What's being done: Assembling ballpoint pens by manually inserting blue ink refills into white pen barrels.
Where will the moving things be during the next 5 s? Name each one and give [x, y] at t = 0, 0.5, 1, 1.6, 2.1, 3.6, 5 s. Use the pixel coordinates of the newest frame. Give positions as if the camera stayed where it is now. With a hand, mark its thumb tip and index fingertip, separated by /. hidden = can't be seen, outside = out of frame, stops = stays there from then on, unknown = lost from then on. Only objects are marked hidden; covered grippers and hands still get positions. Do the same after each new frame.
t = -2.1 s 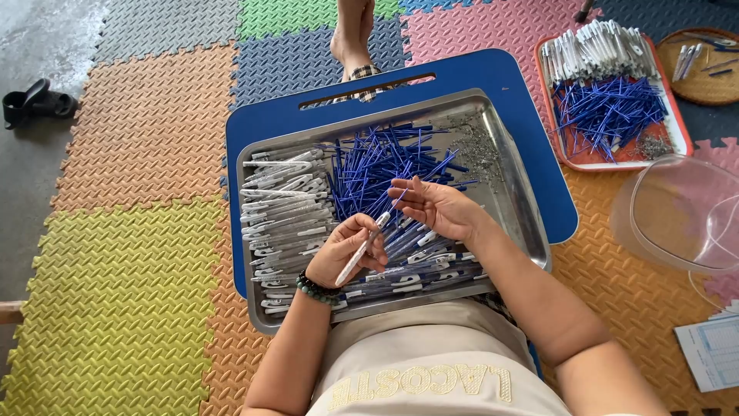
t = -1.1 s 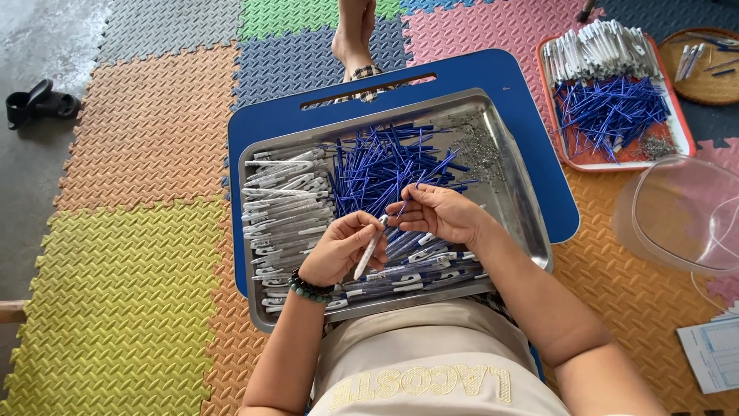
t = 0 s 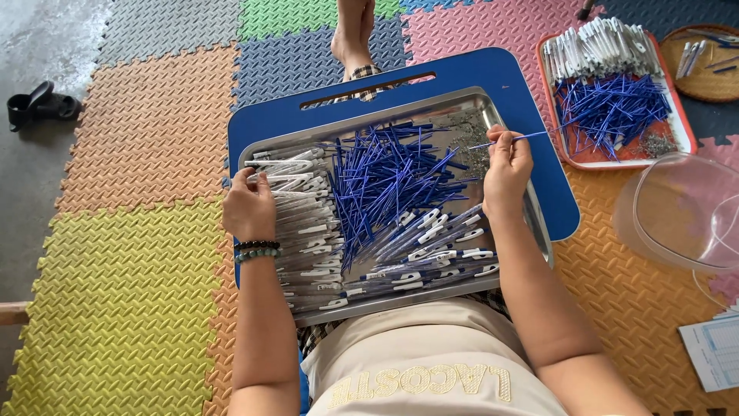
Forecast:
blue ink refill: [510, 139] [469, 153] [450, 161] [453, 170] [424, 198] [440, 190] [396, 209]
white pen barrel: hidden hidden hidden [381, 227] [386, 226] [397, 235] [381, 256]
left hand: [262, 175]/[253, 172] [402, 217]/[407, 210] [411, 232]/[411, 216] [385, 202]/[384, 186] [387, 230]/[377, 181] [401, 234]/[399, 199] [385, 234]/[390, 225]
right hand: [508, 131]/[494, 138] [469, 144]/[450, 161] [433, 166]/[430, 165] [426, 171]/[429, 170] [389, 211]/[392, 203] [400, 192]/[399, 197] [402, 200]/[395, 205]

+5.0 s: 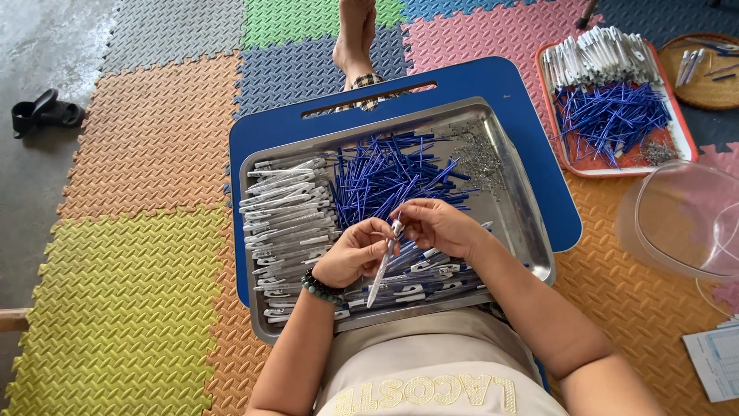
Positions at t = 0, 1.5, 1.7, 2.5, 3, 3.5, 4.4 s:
blue ink refill: [398, 217] [524, 147] [519, 145] [476, 156] [444, 181] [429, 201] [434, 212]
white pen barrel: [383, 265] [283, 202] [283, 205] hidden hidden hidden hidden
left hand: [388, 242]/[393, 234] [262, 199]/[256, 205] [260, 207]/[258, 210] [386, 248]/[385, 245] [391, 218]/[392, 198] [397, 225]/[394, 202] [397, 226]/[389, 198]
right hand: [404, 208]/[397, 213] [514, 145]/[505, 153] [513, 143]/[502, 151] [472, 157]/[458, 164] [414, 195]/[418, 191] [398, 216]/[400, 210] [397, 218]/[404, 212]

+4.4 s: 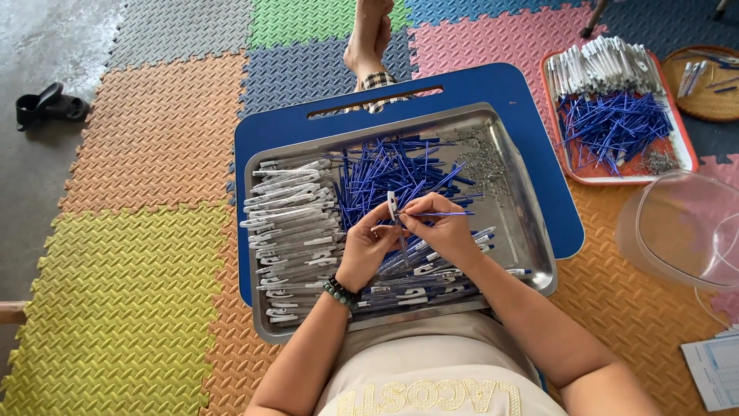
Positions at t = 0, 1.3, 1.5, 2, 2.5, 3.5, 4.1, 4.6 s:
blue ink refill: [436, 214] [450, 199] [456, 196] hidden hidden [414, 205] [460, 163] [499, 139]
white pen barrel: [400, 230] [407, 248] [406, 252] [401, 255] [396, 253] [393, 260] [311, 215] [289, 223]
left hand: [400, 228]/[392, 199] [412, 249]/[412, 219] [410, 254]/[415, 226] [401, 249]/[408, 217] [392, 232]/[402, 220] [393, 240]/[404, 232] [294, 209]/[290, 205] [279, 221]/[267, 219]
right hand: [400, 219]/[407, 214] [413, 196]/[412, 204] [424, 186]/[417, 191] [407, 206]/[414, 181] [412, 200]/[388, 208] [412, 209]/[406, 206] [451, 166]/[446, 172] [491, 141]/[494, 150]

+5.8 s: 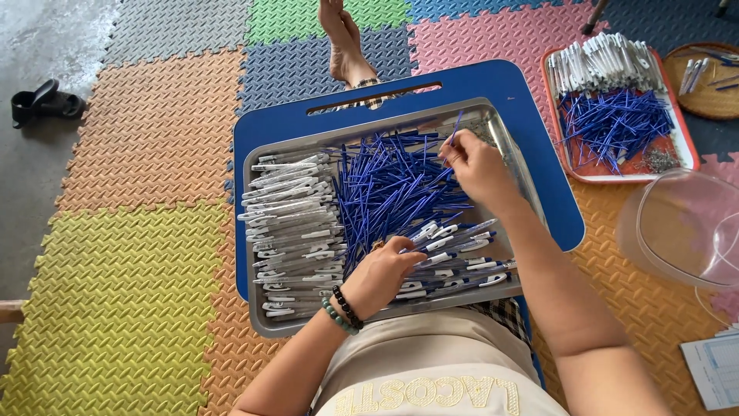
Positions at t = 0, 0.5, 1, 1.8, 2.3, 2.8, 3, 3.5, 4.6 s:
blue ink refill: [454, 133] [474, 126] [421, 173] [424, 183] [420, 188] [416, 195] [413, 203] [434, 186] [412, 191]
white pen barrel: hidden [390, 217] [385, 215] [387, 225] [385, 222] [388, 221] [385, 221] [392, 231] [390, 249]
left hand: [413, 266]/[423, 257] [385, 219]/[391, 191] [384, 218]/[384, 194] [389, 224]/[387, 197] [385, 224]/[385, 194] [387, 222]/[383, 193] [387, 222]/[380, 194] [393, 229]/[392, 201] [390, 243]/[391, 199]
right hand: [440, 148]/[445, 150] [465, 135]/[470, 141] [398, 188]/[399, 185] [387, 200]/[392, 195] [388, 205]/[393, 199] [386, 206]/[393, 201] [383, 207]/[390, 204] [405, 187]/[400, 183] [396, 194]/[399, 181]

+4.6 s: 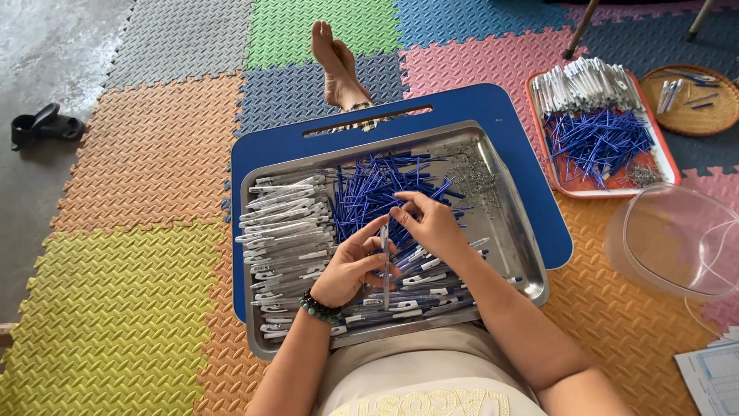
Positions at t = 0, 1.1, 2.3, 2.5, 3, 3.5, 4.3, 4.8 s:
blue ink refill: [406, 208] [389, 218] [488, 161] [493, 159] [489, 151] [491, 153] [429, 179] [414, 207]
white pen barrel: [386, 265] [367, 267] [285, 233] hidden hidden hidden hidden hidden
left hand: [386, 259]/[386, 217] [369, 247]/[375, 241] [282, 231]/[276, 237] [314, 226]/[307, 217] [406, 294]/[408, 285] [401, 297]/[393, 292] [384, 236]/[382, 201] [379, 233]/[384, 209]
right hand: [391, 212]/[394, 199] [389, 223]/[381, 224] [480, 166]/[482, 170] [484, 164]/[486, 166] [481, 163]/[485, 164] [479, 168]/[483, 165] [398, 194]/[403, 192] [384, 218]/[386, 212]

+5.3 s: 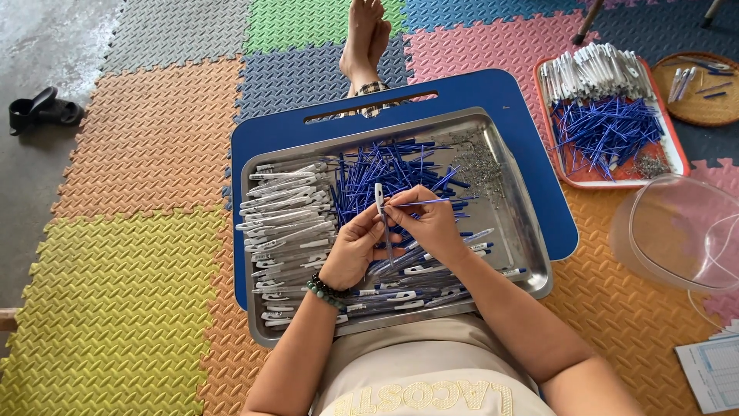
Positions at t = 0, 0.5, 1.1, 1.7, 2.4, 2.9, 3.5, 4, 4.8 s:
blue ink refill: [420, 202] [417, 207] [427, 198] [463, 179] hidden hidden hidden [408, 194] [522, 137]
white pen barrel: [385, 222] [383, 221] [393, 237] [396, 256] [390, 253] [387, 250] [381, 242] [375, 244] [286, 242]
left hand: [384, 224]/[388, 199] [383, 224]/[384, 199] [393, 238]/[399, 217] [396, 259]/[408, 239] [387, 250]/[396, 237] [385, 240]/[400, 235] [379, 234]/[397, 232] [376, 233]/[390, 239] [282, 251]/[290, 244]
right hand: [387, 210]/[391, 205] [386, 210]/[388, 204] [400, 193]/[396, 198] [437, 167]/[421, 165] [407, 188]/[407, 173] [393, 207]/[374, 215] [401, 200]/[388, 205] [410, 191]/[396, 194] [511, 137]/[511, 136]

